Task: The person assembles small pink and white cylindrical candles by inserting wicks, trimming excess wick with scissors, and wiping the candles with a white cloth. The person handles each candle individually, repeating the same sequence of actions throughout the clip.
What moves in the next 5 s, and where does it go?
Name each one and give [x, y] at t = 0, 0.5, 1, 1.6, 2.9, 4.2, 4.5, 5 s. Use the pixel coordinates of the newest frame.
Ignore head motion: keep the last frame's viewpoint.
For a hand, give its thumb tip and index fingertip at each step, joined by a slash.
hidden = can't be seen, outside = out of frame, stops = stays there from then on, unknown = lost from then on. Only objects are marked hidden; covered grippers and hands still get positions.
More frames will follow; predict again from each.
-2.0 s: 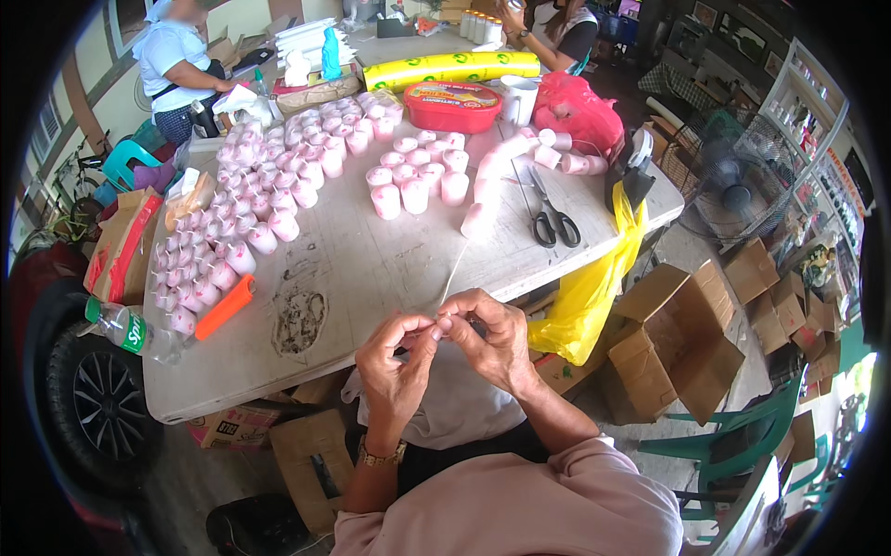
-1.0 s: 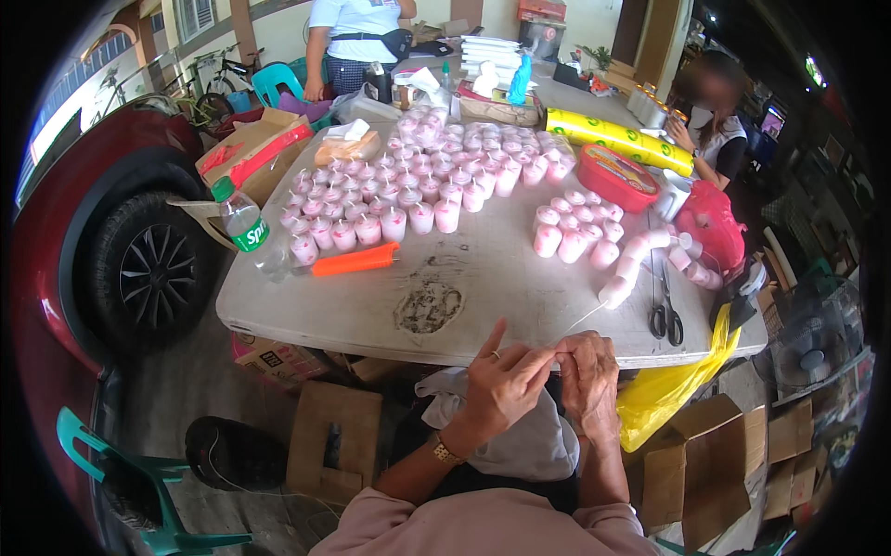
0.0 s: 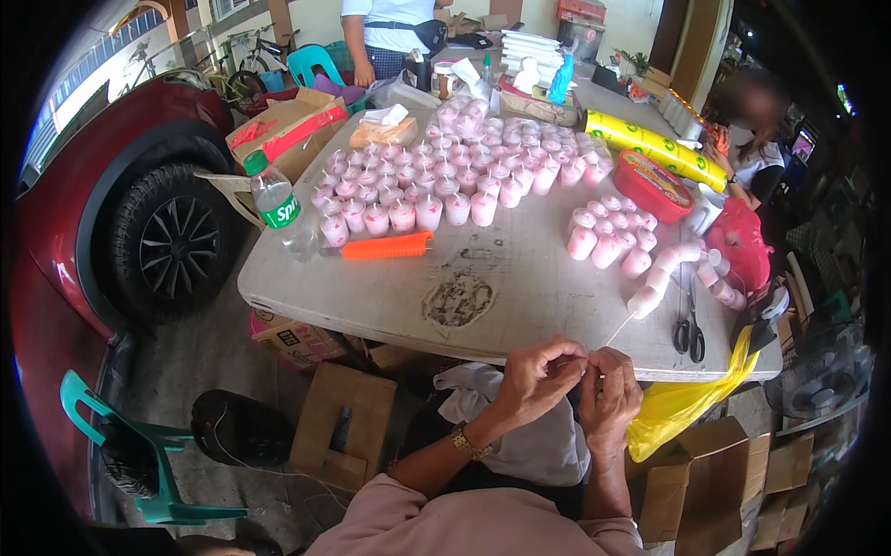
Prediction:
pink and white candle: [643, 302] [643, 302] [643, 302] [643, 302] [519, 371] [519, 300] [456, 271] [483, 292]
white wick string: [613, 335] [609, 335] [600, 358] [587, 330] [591, 332] [595, 339] [551, 308] [557, 334]
white cloth: [532, 442] [532, 442] [532, 442] [532, 442] [532, 442] [532, 442] [532, 442] [529, 414]
left hand: [578, 365]/[581, 359] [574, 369]/[575, 361] [580, 366]/[592, 358] [561, 351]/[577, 343] [530, 386]/[528, 342] [551, 290]/[535, 289] [497, 246]/[489, 251] [528, 274]/[510, 277]
right hand: [592, 362]/[596, 356] [586, 362]/[595, 357] [598, 362]/[608, 358] [594, 369]/[601, 358] [576, 348]/[563, 345] [573, 330]/[561, 323] [565, 427]/[559, 422] [494, 441]/[489, 438]

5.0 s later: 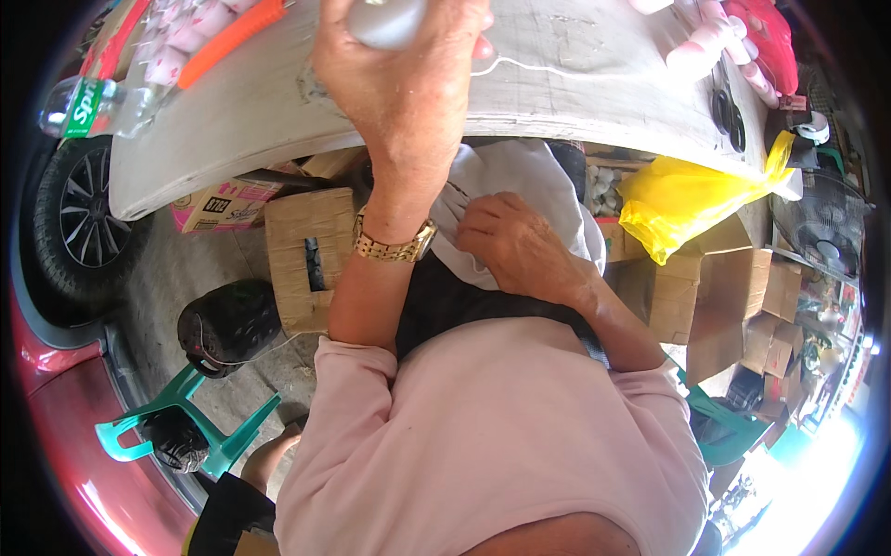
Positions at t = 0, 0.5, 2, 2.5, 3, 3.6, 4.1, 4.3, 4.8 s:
pink and white candle: [386, 19] [386, 21] [527, 145] [580, 195] [621, 254] [607, 205] [460, 90] [491, 104] [526, 82]
white wick string: [564, 71] [560, 73] [633, 91] [601, 76] [646, 88] [694, 89] [672, 87] [663, 86] [630, 73]
white cloth: [518, 202] [510, 214] [566, 237] [594, 230] [583, 220] [605, 251] [609, 188] [608, 184] [613, 171]
left hand: outside outside [544, 125]/[540, 102] [567, 179]/[589, 159] [619, 233]/[622, 227] [649, 222]/[624, 143] [575, 61]/[509, 40] [582, 92]/[555, 86] [595, 87]/[568, 82]
right hand: [478, 249]/[470, 246] [538, 282]/[528, 277] [527, 252]/[524, 191] [571, 252]/[594, 191] [552, 251]/[541, 236] [568, 213]/[533, 147] [648, 176]/[618, 86] [641, 145]/[621, 63] [620, 130]/[620, 53]

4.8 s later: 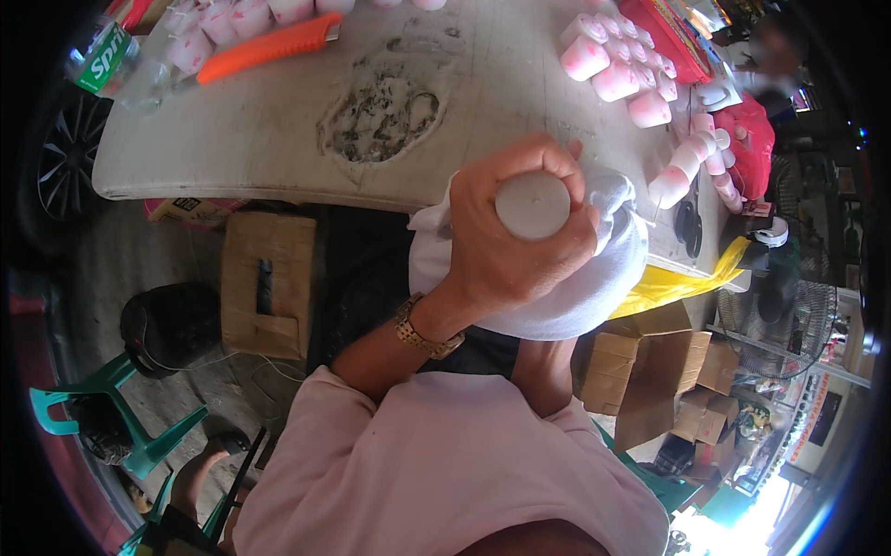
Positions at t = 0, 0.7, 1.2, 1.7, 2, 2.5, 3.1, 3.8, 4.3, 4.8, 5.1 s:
pink and white candle: [532, 204] [432, 163] [440, 173] [631, 251] [621, 230] [590, 184] [535, 142] [545, 145] [574, 174] [575, 261] [568, 263]
white wick string: [617, 206] [589, 182] [585, 180] [560, 176] [549, 175] [652, 211] [615, 204] [619, 209] [649, 218] [641, 224] [641, 223]
white cloth: [578, 278] [472, 282] stops
thin metal rod: [695, 197] [695, 197] [695, 197] [691, 200] [663, 277] [649, 301] [569, 255] [553, 259] [553, 269] [540, 281] [532, 286]
left hand: [584, 213]/[563, 205] [454, 109]/[442, 120] [474, 129]/[455, 137] [642, 265]/[658, 231] [639, 248]/[651, 216] [602, 123]/[620, 163] [519, 61]/[548, 116] [530, 62]/[565, 122] [606, 121]/[611, 142] [590, 257]/[590, 222] [585, 262]/[580, 227]
right hand: [593, 247]/[612, 178] [571, 348]/[560, 341] [685, 225]/[684, 222] [664, 216]/[673, 207] [604, 350]/[608, 320] [612, 311]/[633, 281] [566, 326]/[575, 292] [552, 331]/[559, 293] [538, 327]/[546, 291] [519, 327]/[506, 300] [517, 326]/[507, 305]

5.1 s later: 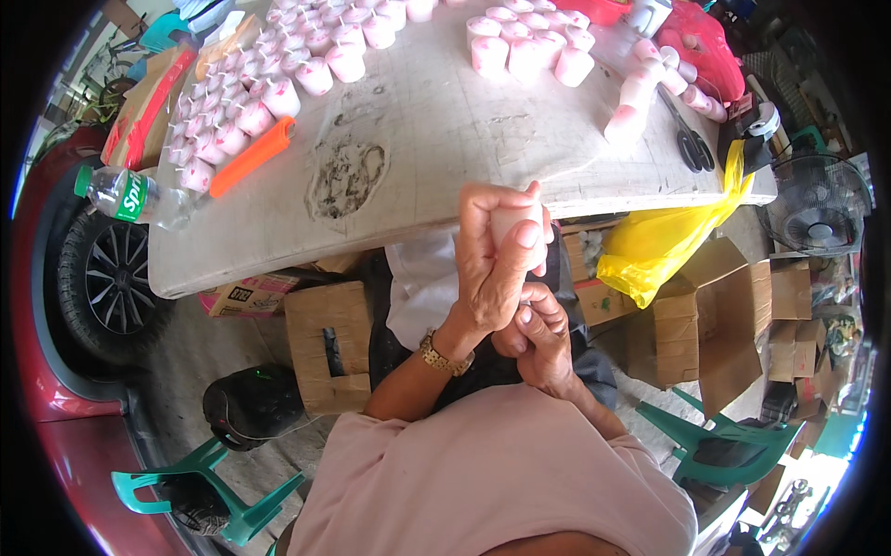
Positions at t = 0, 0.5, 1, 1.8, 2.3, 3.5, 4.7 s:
pink and white candle: [518, 234] [515, 236] [507, 237] [441, 184] [381, 163] [440, 210] [450, 186]
white wick string: [571, 170] [567, 170] [564, 175] [542, 182] [489, 130] [499, 124] [507, 125]
thin metal rod: [523, 270] [520, 282] [516, 282] [505, 248] [481, 324] [506, 311] [506, 311]
left hand: [527, 225]/[521, 198] [520, 232]/[514, 202] [508, 234]/[505, 200] [425, 163]/[420, 158] [353, 151]/[366, 134] [407, 233]/[430, 129] [432, 199]/[450, 130]
right hand: [526, 311]/[510, 294] [519, 313]/[508, 296] [514, 313]/[502, 296] [531, 280]/[513, 251] [479, 357]/[461, 345] [505, 224]/[495, 204] [501, 229]/[494, 215]

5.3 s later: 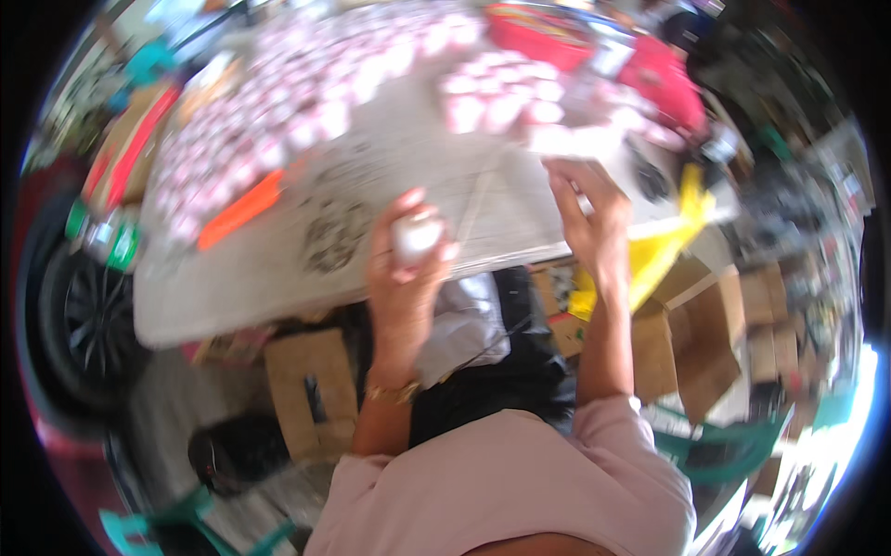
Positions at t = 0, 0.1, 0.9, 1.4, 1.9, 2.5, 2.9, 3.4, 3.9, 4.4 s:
pink and white candle: [416, 236] [414, 241] [449, 251] [478, 266] [479, 279] [410, 251] [360, 293] [366, 296] [372, 292] [375, 302]
white wick string: [473, 202] [479, 195] [477, 176] [468, 183] [459, 182] [446, 188] [463, 204] [453, 211] stops
black-handled scissors: [646, 172] [646, 172] [669, 194] [630, 262] [558, 260] [453, 388] [432, 411] [488, 360] [503, 354] [498, 336]
left hand: [449, 240]/[421, 201] [451, 238]/[426, 201] [492, 248]/[461, 223] [507, 247]/[491, 243] [503, 254]/[490, 254] [428, 247]/[398, 228] [370, 284]/[365, 264] [332, 265]/[377, 243] [337, 269]/[397, 231] [348, 278]/[413, 237]
right hand: [566, 175]/[562, 161] [613, 150]/[609, 137] [674, 170]/[669, 164] [682, 242]/[654, 200] [635, 245]/[614, 206] [463, 377]/[468, 376] [483, 421]/[435, 416] [514, 407]/[475, 349] [541, 410]/[503, 346] [524, 386]/[497, 325]

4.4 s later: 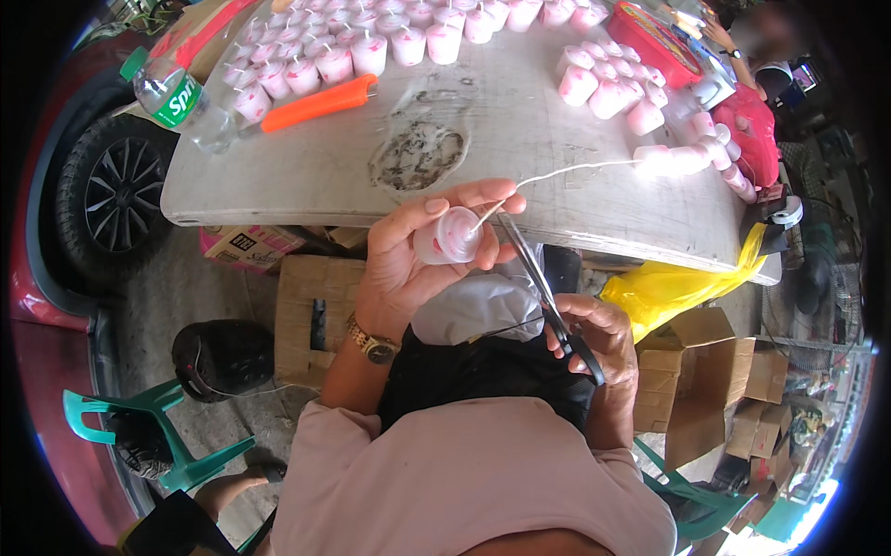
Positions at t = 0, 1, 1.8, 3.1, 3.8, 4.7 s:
pink and white candle: [448, 236] [459, 243] [493, 263] [559, 7] hidden hidden
white wick string: [554, 172] [559, 175] [601, 158] [618, 189] [612, 270] [650, 215]
black-handled scissors: [554, 313] [533, 285] [393, 160] [371, 132] stops
left hand: [428, 203]/[508, 183] [447, 206]/[514, 193] [497, 233]/[540, 218] [545, 33]/[563, 33] [572, 244]/[578, 242] [633, 220]/[641, 206]
right hand: [557, 372]/[549, 303] [538, 337]/[530, 278] [456, 165]/[422, 132] [590, 237]/[591, 222] [608, 268]/[613, 251] [647, 222]/[655, 220]

